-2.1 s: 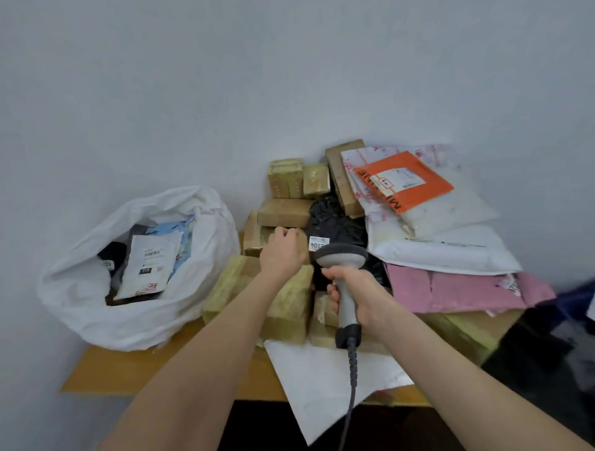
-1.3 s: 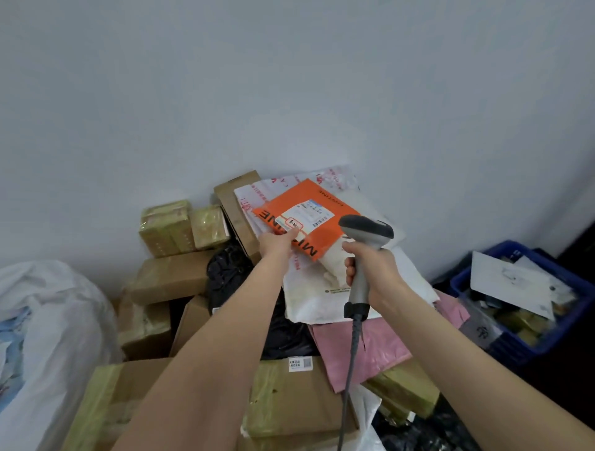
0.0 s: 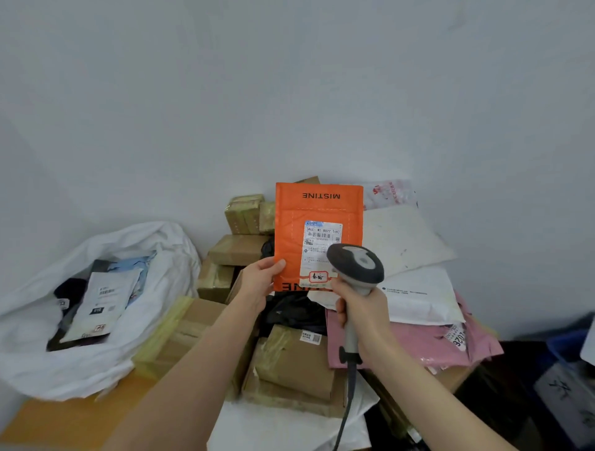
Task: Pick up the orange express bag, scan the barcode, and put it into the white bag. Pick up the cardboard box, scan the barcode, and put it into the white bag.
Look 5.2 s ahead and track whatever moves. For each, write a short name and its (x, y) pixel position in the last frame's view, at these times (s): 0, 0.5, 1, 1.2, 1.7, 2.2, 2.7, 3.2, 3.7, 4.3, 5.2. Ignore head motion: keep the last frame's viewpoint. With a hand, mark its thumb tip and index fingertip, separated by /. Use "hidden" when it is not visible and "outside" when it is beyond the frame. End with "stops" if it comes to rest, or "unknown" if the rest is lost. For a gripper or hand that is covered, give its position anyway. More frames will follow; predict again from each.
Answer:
grey handheld barcode scanner: (354, 288) (343, 290) (342, 289) (323, 288) (198, 310) (136, 270) (146, 262) (149, 280) (237, 322) (250, 322) (250, 303)
orange express bag: (319, 237) (320, 237) (314, 236) (289, 242) (161, 285) (83, 255) (125, 277) (114, 276) stops
large cardboard box with yellow tape: (186, 337) (186, 337) (186, 337) (186, 337) (186, 337) (186, 337) (186, 337) (186, 337) (186, 337) (199, 336) (173, 281)
left hand: (285, 261)/(282, 258) (286, 260)/(283, 257) (282, 262)/(279, 259) (258, 270)/(255, 268) (125, 324)/(122, 322) (49, 278)/(51, 276) (107, 297)/(103, 281) (130, 276)/(131, 264) (193, 312)/(188, 297) (170, 297)/(164, 312) (111, 282)/(124, 266)
right hand: (330, 283)/(335, 293) (317, 282)/(326, 306) (317, 278)/(322, 294) (298, 278)/(303, 288) (172, 294)/(174, 305) (120, 261)/(128, 268) (137, 255)/(137, 261) (137, 269)/(139, 275) (220, 309)/(224, 317) (231, 307)/(245, 314) (229, 275)/(244, 290)

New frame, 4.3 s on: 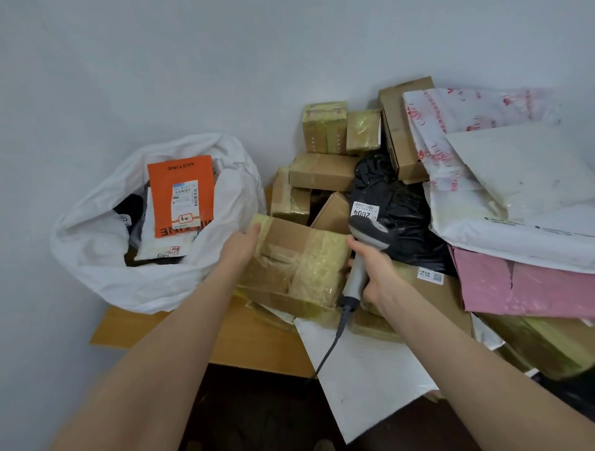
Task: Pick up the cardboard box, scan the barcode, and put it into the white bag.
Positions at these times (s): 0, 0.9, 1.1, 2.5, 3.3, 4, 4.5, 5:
grey handheld barcode scanner: (363, 255) (389, 235) (390, 237) (370, 236) (343, 255) (335, 254) (302, 323) (316, 334)
large cardboard box with yellow tape: (296, 265) (291, 202) (294, 211) (289, 226) (269, 257) (258, 247) (249, 216) (252, 219)
left hand: (256, 221)/(244, 236) (210, 199)/(222, 180) (211, 171)/(223, 188) (210, 183)/(219, 203) (208, 263)/(210, 263) (203, 258)/(207, 261) (192, 253)/(192, 241) (198, 255)/(196, 242)
right hand: (343, 238)/(350, 246) (371, 200)/(372, 219) (370, 200)/(376, 221) (346, 212)/(351, 217) (317, 242)/(331, 243) (310, 248)/(322, 240) (272, 321)/(277, 335) (284, 336)/(289, 349)

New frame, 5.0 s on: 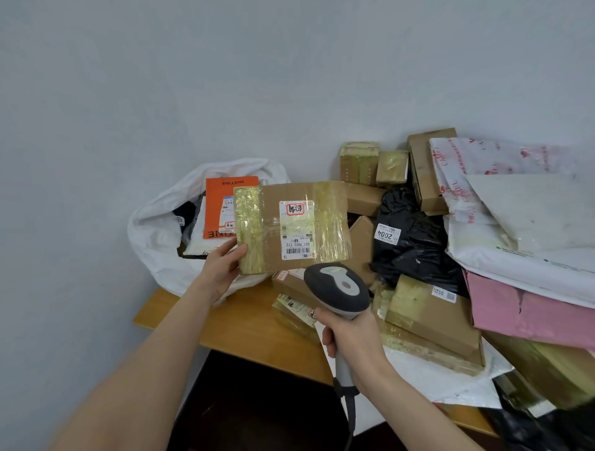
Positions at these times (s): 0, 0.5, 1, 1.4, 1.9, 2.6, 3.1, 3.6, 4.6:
grey handheld barcode scanner: (340, 314) (310, 243) (246, 194) (235, 185) (212, 199) (242, 173) (281, 181) (276, 168) (228, 203)
large cardboard box with yellow tape: (292, 226) (237, 190) (232, 194) (238, 202) (241, 206) (227, 199) (220, 201) (214, 200) (205, 192)
large white woven sack: (208, 230) (208, 230) (208, 230) (208, 230) (219, 225) (202, 208) (206, 212) (203, 201) (204, 212)
left hand: (247, 248)/(244, 239) (199, 211)/(188, 205) (194, 191)/(194, 190) (195, 182)/(194, 175) (171, 163)/(170, 169) (213, 160)/(218, 152) (233, 207)/(247, 189) (226, 203)/(233, 190) (196, 210)/(187, 193)
right hand: (314, 312)/(317, 323) (289, 238)/(294, 244) (235, 191)/(234, 195) (220, 185)/(230, 182) (200, 201)/(210, 201) (232, 178)/(236, 174) (274, 185)/(279, 185) (270, 177)/(270, 174) (216, 205)/(216, 207)

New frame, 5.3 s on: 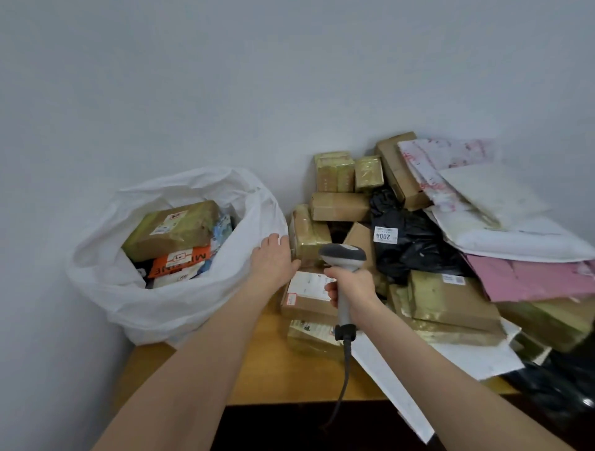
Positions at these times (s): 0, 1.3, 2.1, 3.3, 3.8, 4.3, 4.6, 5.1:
grey handheld barcode scanner: (343, 279) (369, 284) (387, 257) (394, 303) (402, 314) (410, 318) (413, 315) (319, 223)
flat brown cardboard box with white label: (311, 296) (327, 297) (332, 237) (327, 258) (326, 261) (329, 259) (331, 259) (213, 175)
left hand: (299, 254)/(286, 234) (305, 287)/(284, 292) (306, 254)/(276, 253) (317, 279)/(305, 271) (317, 281)/(305, 273) (321, 278)/(307, 271) (323, 279)/(310, 272) (201, 194)/(187, 188)
right hand: (324, 271)/(329, 276) (352, 279)/(362, 284) (365, 249)/(372, 249) (372, 303)/(372, 310) (376, 313)/(382, 323) (383, 317)/(392, 328) (387, 315)/(395, 327) (299, 218)/(304, 223)

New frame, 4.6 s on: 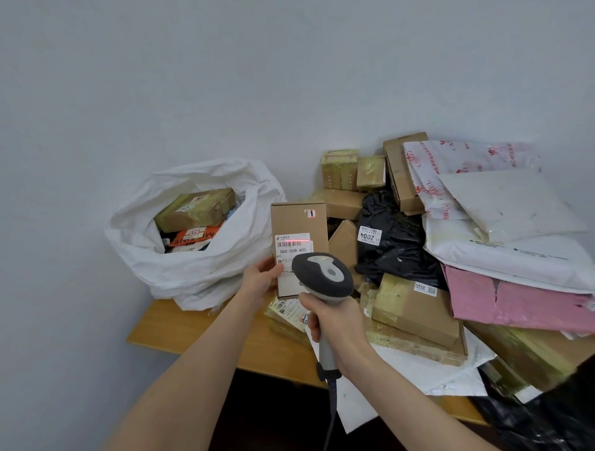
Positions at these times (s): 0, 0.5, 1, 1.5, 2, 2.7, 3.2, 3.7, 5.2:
grey handheld barcode scanner: (324, 303) (275, 213) (264, 203) (267, 215) (301, 263) (315, 299) (312, 288) (289, 301) (326, 303)
flat brown cardboard box with white label: (300, 249) (209, 164) (232, 213) (240, 222) stops
small yellow-taped box with label: (291, 317) (291, 317) (291, 317) (291, 317) (291, 317) (291, 317) (291, 310) (258, 296) (300, 265)
left hand: (283, 265)/(278, 258) (194, 180)/(187, 174) (224, 212)/(221, 217) (232, 229)/(235, 218) (262, 247)/(262, 237) (268, 304)/(265, 315) (273, 309)/(274, 323) (249, 300)/(247, 312) (293, 278)/(284, 269)
right hand: (300, 298)/(303, 310) (258, 207)/(262, 212) (253, 196)/(255, 202) (256, 208)/(258, 212) (287, 254)/(290, 259) (298, 291)/(307, 298) (297, 283)/(309, 287) (270, 294)/(282, 297) (302, 291)/(304, 303)

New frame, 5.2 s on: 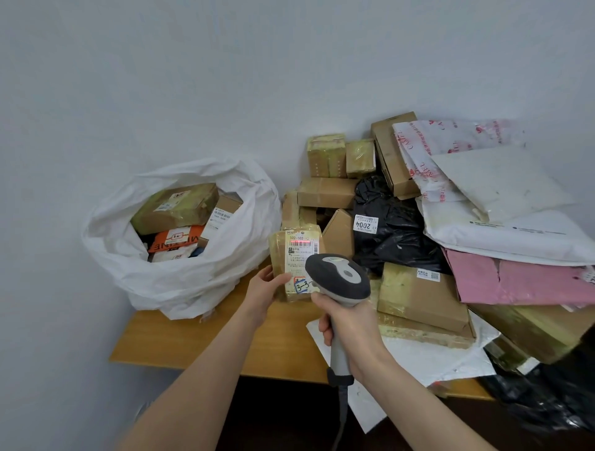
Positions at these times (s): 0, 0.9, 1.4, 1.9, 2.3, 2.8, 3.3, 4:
grey handheld barcode scanner: (338, 305) (350, 317) (317, 282) (202, 219) (187, 220) (192, 229) (200, 232) (219, 233)
small yellow-taped box with label: (297, 261) (299, 264) (275, 251) (160, 206) (162, 234) (157, 236) (145, 248) (139, 249)
left hand: (292, 277)/(280, 267) (293, 279)/(280, 267) (269, 265)/(259, 255) (156, 214)/(133, 206) (173, 233)/(162, 202) (169, 254)/(168, 222) (164, 260)/(160, 230) (190, 231)/(177, 211)
right hand: (310, 294)/(314, 307) (318, 305)/(324, 317) (288, 268)/(291, 273) (183, 210)/(186, 218) (170, 213)/(173, 218) (177, 225)/(180, 231) (182, 225)/(194, 227) (203, 225)/(208, 234)

